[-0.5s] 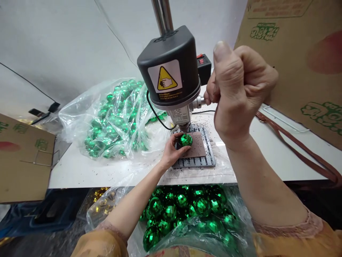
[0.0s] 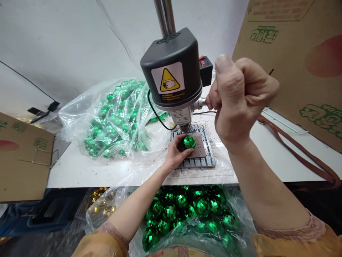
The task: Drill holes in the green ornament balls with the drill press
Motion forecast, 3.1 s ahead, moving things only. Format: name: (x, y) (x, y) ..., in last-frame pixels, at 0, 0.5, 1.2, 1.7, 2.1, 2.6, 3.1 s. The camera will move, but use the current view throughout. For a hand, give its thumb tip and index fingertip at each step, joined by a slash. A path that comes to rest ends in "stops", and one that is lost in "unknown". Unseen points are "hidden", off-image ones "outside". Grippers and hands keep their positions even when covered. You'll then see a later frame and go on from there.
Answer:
green faceted ornament ball: (189, 143) (189, 143) (189, 143) (189, 143) (175, 193) hidden hidden
drill press feed lever: (206, 102) (207, 104) (207, 106) (207, 106) (205, 106) (200, 104) (199, 101)
left hand: (195, 148)/(187, 136) (195, 148)/(187, 136) (195, 149)/(186, 137) (195, 149)/(186, 137) (181, 199)/(179, 182) (155, 147)/(162, 142) unknown
right hand: (219, 56)/(228, 101) (221, 97)/(226, 129) (215, 113)/(230, 136) (218, 102)/(225, 132) (221, 46)/(232, 87) (220, 50)/(223, 93) (218, 53)/(219, 92)

